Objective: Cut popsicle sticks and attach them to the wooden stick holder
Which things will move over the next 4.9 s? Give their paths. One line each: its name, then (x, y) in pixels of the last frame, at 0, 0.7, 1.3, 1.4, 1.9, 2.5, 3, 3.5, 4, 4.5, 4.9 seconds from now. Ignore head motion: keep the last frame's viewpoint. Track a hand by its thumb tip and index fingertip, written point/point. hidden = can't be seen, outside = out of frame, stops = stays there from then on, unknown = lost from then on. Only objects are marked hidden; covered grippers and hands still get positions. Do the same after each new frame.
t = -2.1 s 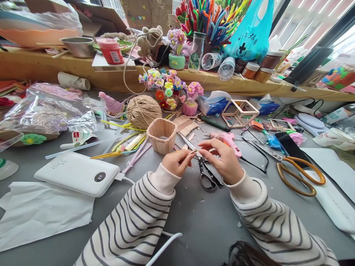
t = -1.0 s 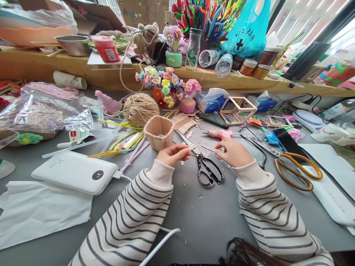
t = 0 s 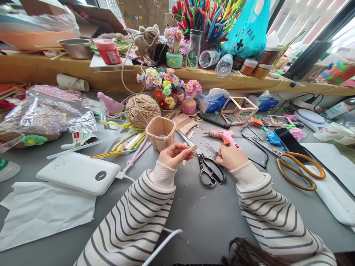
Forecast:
short popsicle stick piece: (193, 149) (189, 143) (192, 146) (192, 146) (193, 146) (193, 147) stops
small silver scissors: (215, 152) (202, 153) (201, 153) (201, 153) (205, 152) (202, 154) (202, 154) (206, 154) (201, 159) stops
left hand: (194, 150)/(188, 150) (188, 144)/(185, 153) (191, 146)/(188, 157) (192, 147)/(189, 158) (192, 147)/(188, 159) (193, 148)/(189, 160) (193, 148)/(189, 162) (192, 148)/(191, 157) (192, 148)/(190, 154) stops
right hand: (219, 156)/(220, 157) (196, 161)/(207, 154) (196, 160)/(206, 155) (197, 160)/(206, 155) (200, 156)/(207, 159) (197, 161)/(208, 158) (198, 161)/(208, 158) (200, 157)/(211, 162) (202, 167)/(206, 174) (203, 167)/(208, 174) (204, 168)/(209, 175)

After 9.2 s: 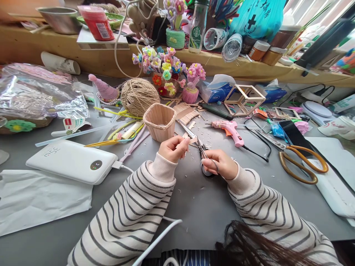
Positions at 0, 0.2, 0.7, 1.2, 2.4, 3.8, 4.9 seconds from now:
short popsicle stick piece: (192, 140) (192, 141) (193, 139) (199, 142) (192, 148) (190, 150) (193, 144)
small silver scissors: (202, 151) (202, 151) (206, 147) (217, 138) (202, 156) (202, 164) (202, 153)
left hand: (191, 138)/(186, 152) (192, 138)/(186, 152) (191, 137)/(191, 145) (197, 144)/(197, 139) (193, 139)/(190, 148) (190, 136)/(185, 152) (192, 136)/(183, 143)
right hand: (199, 160)/(209, 168) (201, 160)/(209, 168) (200, 153)/(210, 163) (207, 144)/(205, 150) (204, 171)/(201, 176) (209, 176)/(206, 189) (199, 165)/(202, 175)

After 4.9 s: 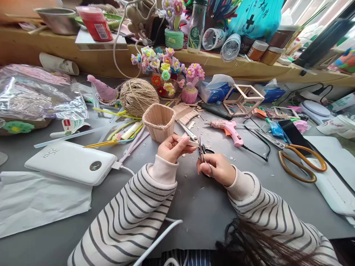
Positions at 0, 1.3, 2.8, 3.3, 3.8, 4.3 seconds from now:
wooden popsicle-stick holder: (159, 123) (159, 123) (160, 124) (182, 139) (177, 128) (176, 125)
short popsicle stick piece: (192, 144) (196, 138) (210, 142) (208, 140) stops
small silver scissors: (201, 153) (215, 142) (207, 138) hidden hidden hidden
left hand: (191, 136)/(183, 143) (192, 140)/(196, 145) (173, 130)/(153, 120) (184, 136)/(181, 130) (166, 129)/(178, 125) (159, 124)/(181, 121)
right hand: (198, 165)/(201, 174) (208, 149)/(220, 155) (211, 146)/(209, 138) (218, 140)/(214, 140) (216, 141)/(213, 137) (212, 143)/(209, 140)

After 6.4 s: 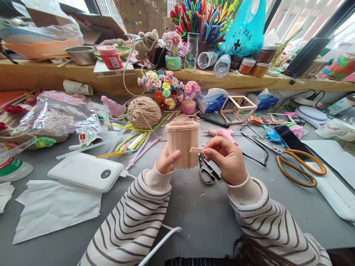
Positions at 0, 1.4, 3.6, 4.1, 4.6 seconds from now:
short popsicle stick piece: (197, 150) (205, 143) (199, 150) (195, 154) (194, 153)
right hand: (202, 151)/(205, 151) (211, 146)/(213, 144) (207, 150)/(210, 146) (199, 154)/(203, 149) (202, 154)/(200, 152)

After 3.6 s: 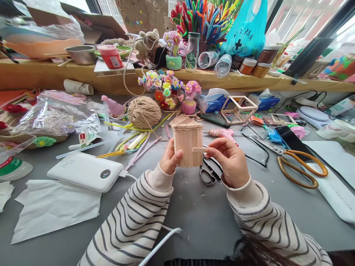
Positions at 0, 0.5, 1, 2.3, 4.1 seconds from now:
short popsicle stick piece: (199, 150) (194, 155) (193, 154) (192, 152) (186, 155)
left hand: (181, 151)/(184, 136) (189, 155)/(185, 138) (188, 154)/(184, 138) (186, 152)/(183, 137) (189, 156)/(184, 138)
right hand: (207, 150)/(210, 147) (199, 154)/(203, 149) (202, 155)/(199, 152) (197, 154)/(199, 152) (193, 155)/(200, 139)

